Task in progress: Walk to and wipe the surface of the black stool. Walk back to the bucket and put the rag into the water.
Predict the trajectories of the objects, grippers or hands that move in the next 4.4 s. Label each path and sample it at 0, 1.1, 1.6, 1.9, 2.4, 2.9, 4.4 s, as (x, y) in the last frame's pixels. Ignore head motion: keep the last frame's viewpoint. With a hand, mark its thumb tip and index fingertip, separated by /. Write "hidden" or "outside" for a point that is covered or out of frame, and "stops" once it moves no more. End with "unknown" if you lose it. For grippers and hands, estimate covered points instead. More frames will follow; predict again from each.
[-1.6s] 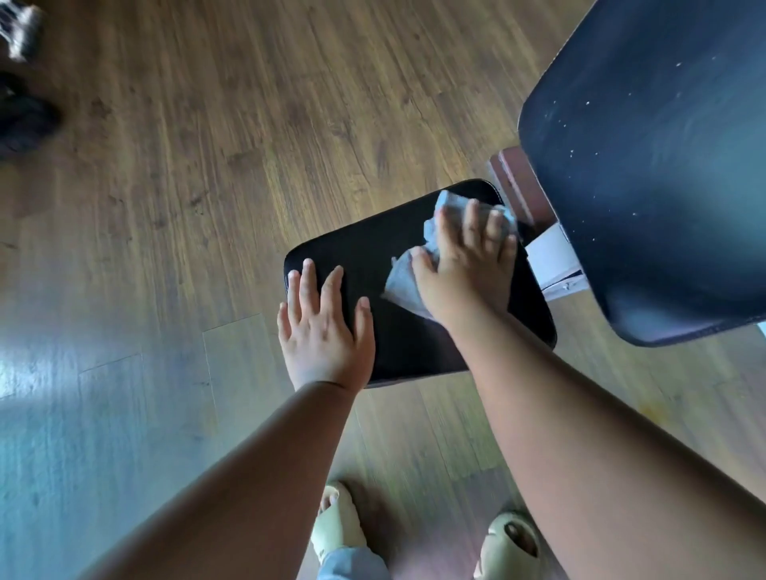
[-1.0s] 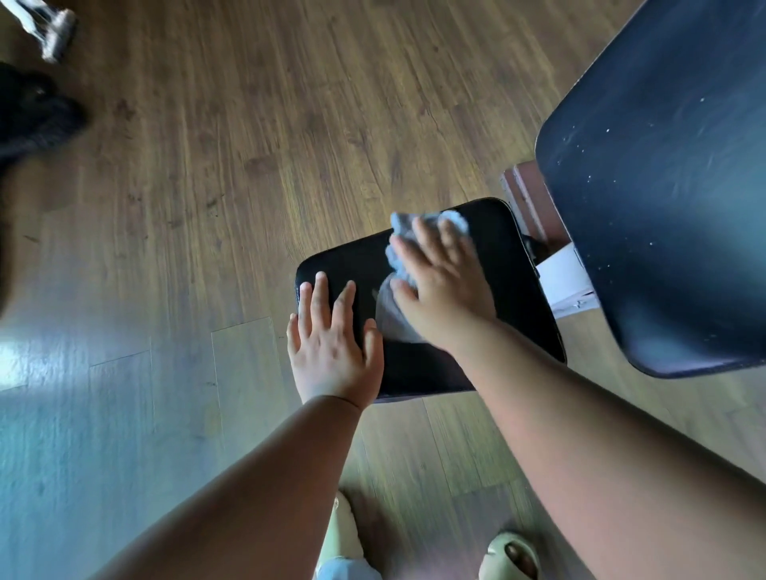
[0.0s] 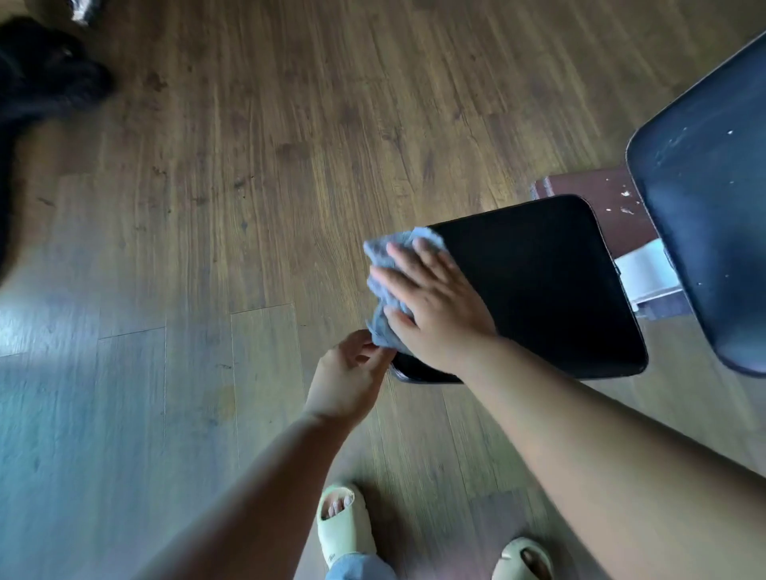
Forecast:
blue-gray rag: (395, 281) (432, 302) (465, 263) (484, 244) (574, 323) (622, 495) hidden
left hand: (393, 343)/(389, 346) (413, 360)/(380, 310) (408, 362)/(381, 313) (411, 360)/(383, 315) (407, 359)/(378, 308) (314, 472)/(316, 386) unknown
right hand: (394, 302)/(381, 265) (443, 303)/(421, 261) (471, 268)/(451, 226) (474, 255)/(476, 216) (587, 324)/(579, 286) (626, 429)/(571, 385) unknown

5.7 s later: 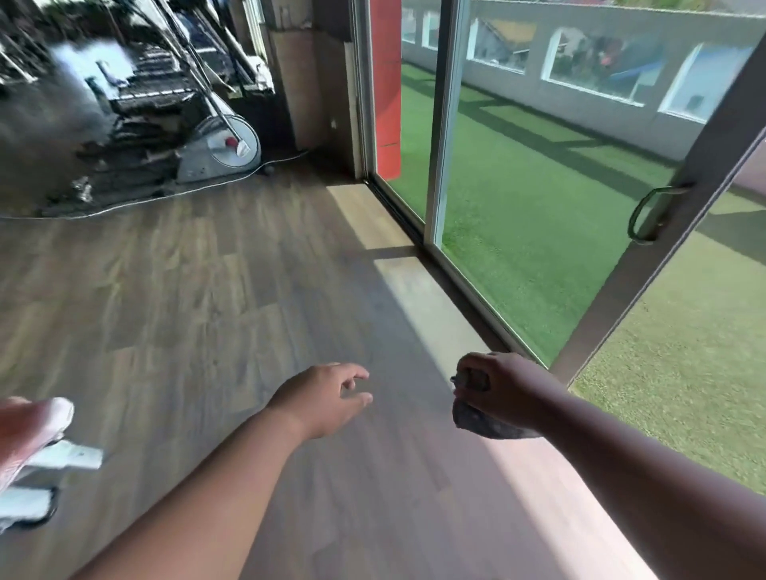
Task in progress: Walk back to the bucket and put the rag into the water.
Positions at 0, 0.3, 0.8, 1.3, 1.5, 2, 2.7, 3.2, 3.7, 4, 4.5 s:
blue-gray rag: (482, 415) (404, 301) (304, 230) (232, 177) (212, 160) (129, 148) (6, 144) outside outside outside outside
left hand: (368, 389)/(366, 372) (320, 302)/(316, 295) (233, 248)/(228, 248) (177, 179)/(177, 181) (162, 171)/(160, 173) (81, 163)/(77, 166) outside outside outside outside outside
right hand: (451, 385)/(457, 371) (383, 292)/(384, 284) (280, 223)/(280, 220) (216, 172)/(217, 171) (197, 157)/(198, 156) (108, 147)/(107, 146) outside outside outside outside outside

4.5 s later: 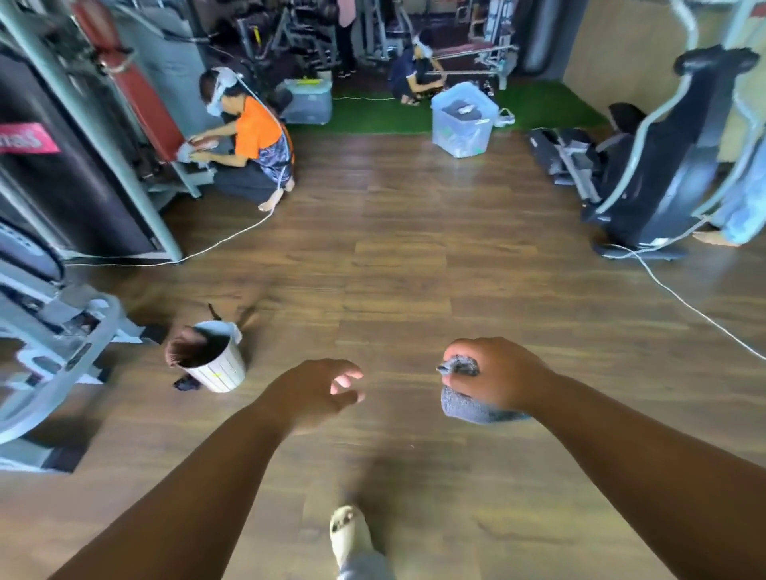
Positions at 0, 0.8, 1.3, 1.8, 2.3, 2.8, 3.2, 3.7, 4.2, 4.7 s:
blue-gray rag: (472, 399) (372, 193) (291, 176) (202, 175) (170, 171) (167, 157) (164, 149) (167, 135) (158, 115) (178, 134)
left hand: (365, 393)/(366, 374) (314, 194)/(312, 193) (246, 182)/(244, 182) (173, 183)/(169, 183) (150, 181)/(149, 180) (137, 142)/(136, 135) (135, 120)/(138, 117) (125, 100)/(131, 95) (135, 90)/(138, 91) (168, 147)/(170, 143)
right hand: (445, 376)/(445, 363) (355, 183)/(354, 181) (269, 167)/(266, 166) (181, 168)/(176, 168) (149, 162)/(142, 164) (147, 138)/(146, 143) (152, 126)/(145, 129) (145, 112)/(148, 115) (140, 80)/(138, 87) (136, 77)/(141, 89)

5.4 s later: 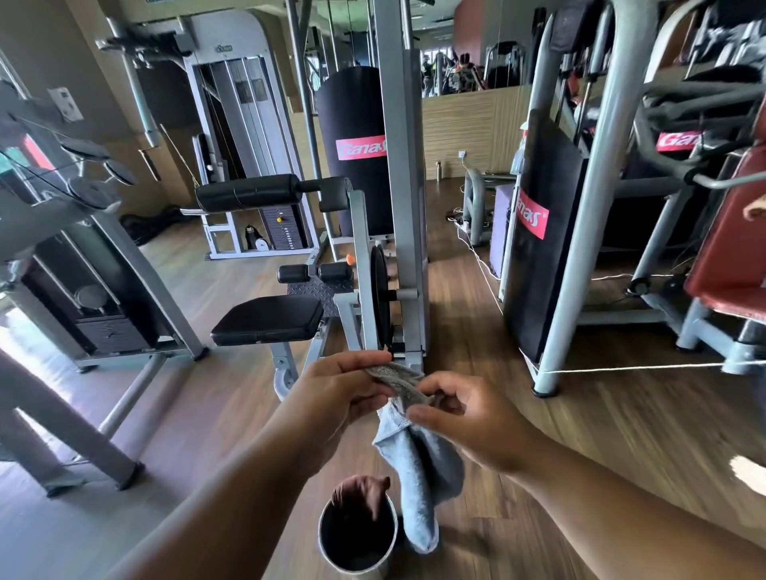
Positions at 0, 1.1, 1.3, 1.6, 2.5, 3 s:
blue-gray rag: (418, 454) (335, 420) (304, 449) (293, 467) (350, 545) (359, 547)
left hand: (375, 389)/(394, 366) (284, 408)/(289, 388) (262, 426)/(264, 420) (260, 456)/(264, 450) outside outside/(350, 557)
right hand: (410, 409)/(408, 406) (362, 388)/(364, 373) (334, 417)/(332, 414) (328, 455)/(324, 454) (368, 579)/(368, 579) outside/(370, 558)

